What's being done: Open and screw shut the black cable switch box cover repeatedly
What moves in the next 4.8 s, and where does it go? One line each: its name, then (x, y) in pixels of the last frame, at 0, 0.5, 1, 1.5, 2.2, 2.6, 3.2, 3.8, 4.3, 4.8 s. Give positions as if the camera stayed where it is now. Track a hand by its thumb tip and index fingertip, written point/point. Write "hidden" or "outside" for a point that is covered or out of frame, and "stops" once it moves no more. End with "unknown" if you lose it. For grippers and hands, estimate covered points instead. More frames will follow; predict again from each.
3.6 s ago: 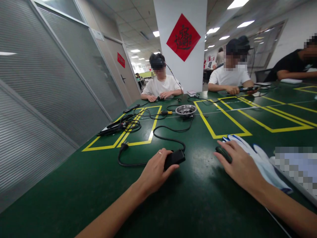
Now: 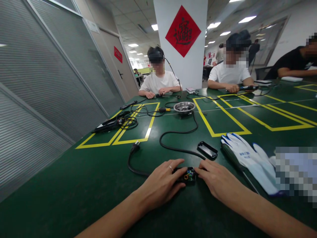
green-handled screwdriver: (240, 168) (240, 168) (240, 168) (240, 168) (234, 158) (231, 152) (253, 133) (243, 140) (248, 139) (247, 145)
black switch box cover: (208, 151) (208, 151) (210, 147) (186, 172) (184, 171) (188, 174) (187, 172) (186, 171) (183, 172) (182, 173)
left hand: (183, 185)/(190, 170) (185, 188)/(195, 169) (181, 180)/(188, 164) (188, 181)/(189, 163) (184, 181)/(190, 164) (190, 189)/(191, 159) (185, 185)/(193, 171) (183, 183)/(191, 171) (181, 181)/(185, 167) (172, 166)/(181, 167)
right hand: (204, 175)/(193, 172) (209, 155)/(211, 142) (212, 152)/(213, 138) (197, 192)/(189, 167) (215, 159)/(209, 151) (224, 151)/(225, 149) (254, 122)/(254, 122) (240, 138)/(244, 134) (251, 137)/(264, 128) (256, 142)/(264, 129)

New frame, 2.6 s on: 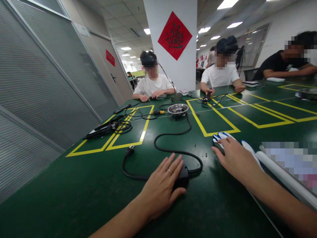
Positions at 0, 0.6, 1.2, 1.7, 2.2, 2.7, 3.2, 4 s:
green-handled screwdriver: (221, 151) (238, 132) (229, 139) (233, 138) (231, 143) (232, 145) stops
left hand: (184, 188)/(184, 160) (179, 186)/(186, 171) (177, 183)/(185, 171) (175, 181)/(178, 167) (166, 167)/(174, 168) (177, 184)/(184, 173) (177, 184)/(187, 165) (177, 184)/(188, 167)
right hand: (214, 150)/(216, 147) (238, 121)/(239, 121) (227, 137)/(230, 133) (236, 135)/(246, 127) (240, 140)/(246, 128) (239, 140)/(244, 129) stops

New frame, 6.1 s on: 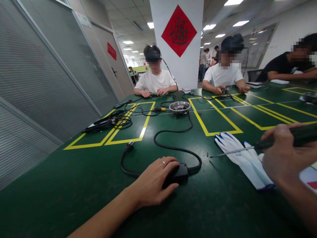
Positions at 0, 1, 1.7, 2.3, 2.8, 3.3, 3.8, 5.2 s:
green-handled screwdriver: (263, 145) (224, 150) (220, 152) (223, 149) (224, 149) (220, 153) (219, 156) (217, 153)
left hand: (177, 186)/(182, 166) (164, 165)/(171, 164) (167, 171)/(171, 172) (170, 176)/(171, 176) (168, 175)/(171, 176) (165, 175)/(171, 173) (169, 179)/(172, 172) (171, 183)/(172, 169)
right hand: (275, 124)/(280, 129) (238, 137)/(232, 142) (231, 140)/(227, 142) (235, 136)/(231, 140) (235, 137)/(231, 142) (233, 142)/(228, 142) (231, 153)/(249, 123) (234, 151)/(247, 124)

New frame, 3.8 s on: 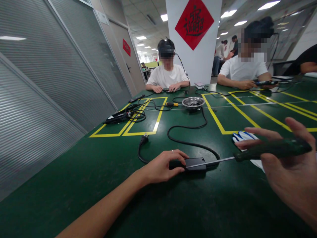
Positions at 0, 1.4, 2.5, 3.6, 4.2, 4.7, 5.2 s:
green-handled screwdriver: (244, 155) (241, 152) (258, 160) (237, 158) (246, 164) stops
black switch box cover: (195, 163) (195, 164) (194, 165) (174, 151) (199, 176) (225, 157) (218, 150)
black switch box base shell: (195, 171) (195, 172) (195, 173) (175, 156) (170, 156) stops
black power cable with switch circuit board: (195, 167) (195, 168) (194, 169) (174, 154) (170, 152) (171, 153) (169, 150)
left hand: (185, 173)/(188, 166) (186, 177)/(188, 164) (189, 180)/(192, 163) (179, 161)/(179, 147) (206, 200)/(199, 167) (172, 160)/(173, 148) (172, 153)/(171, 146)
right hand: (262, 153)/(288, 120) (266, 151)/(286, 122) (261, 132)/(252, 135) (227, 151)/(230, 140) (211, 180)/(204, 162) (230, 146)/(217, 147) (219, 135)/(209, 142)

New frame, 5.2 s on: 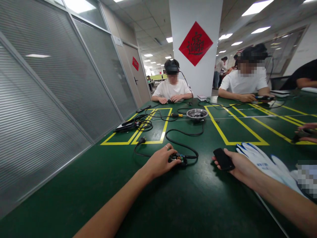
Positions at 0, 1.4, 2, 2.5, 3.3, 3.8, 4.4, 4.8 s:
green-handled screwdriver: (249, 172) (249, 172) (249, 172) (249, 172) (249, 172) (249, 172) (244, 165) (241, 161)
black switch box cover: (223, 159) (216, 151) (216, 151) (216, 151) (222, 155) (205, 167) (198, 176) (201, 176)
black switch box base shell: (179, 163) (199, 183) (198, 182) (204, 183) (201, 184) (200, 183) (199, 182) hidden
black power cable with switch circuit board: (178, 158) (181, 154) (197, 176) (203, 179) (200, 178) stops
left hand: (180, 161)/(179, 155) (183, 157)/(180, 153) (196, 189)/(199, 170) (203, 195)/(211, 174) (199, 185)/(206, 170) (203, 169)/(203, 158) (200, 188)/(205, 170) (205, 194)/(205, 164)
right hand: (223, 145)/(214, 151) (210, 191)/(202, 184) (218, 178)/(209, 175) (218, 171)/(211, 164) (224, 160)/(221, 152) (212, 181)/(209, 168) (230, 162)/(224, 156) (236, 161)/(240, 162)

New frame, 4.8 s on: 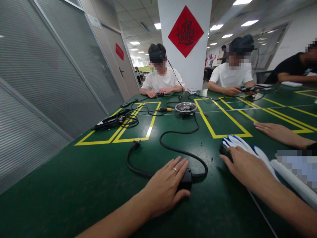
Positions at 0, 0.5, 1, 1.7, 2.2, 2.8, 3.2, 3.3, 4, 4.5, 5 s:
green-handled screwdriver: (227, 155) (244, 138) (242, 141) (249, 147) (241, 150) (242, 149) (242, 149) (241, 150) (242, 150) (243, 150) hidden
left hand: (190, 193)/(191, 161) (189, 190)/(191, 168) (187, 188)/(193, 173) (187, 187)/(191, 174) (187, 188)/(191, 175) (187, 188)/(191, 174) (187, 187)/(193, 175) (187, 187)/(194, 175) (187, 187)/(192, 174) (187, 188)/(191, 173) (183, 185)/(185, 170)
right hand: (222, 156)/(226, 156) (246, 129)/(247, 128) (239, 140)/(248, 135) (252, 141)/(259, 135) (243, 144)/(247, 139) (244, 143)/(247, 140) stops

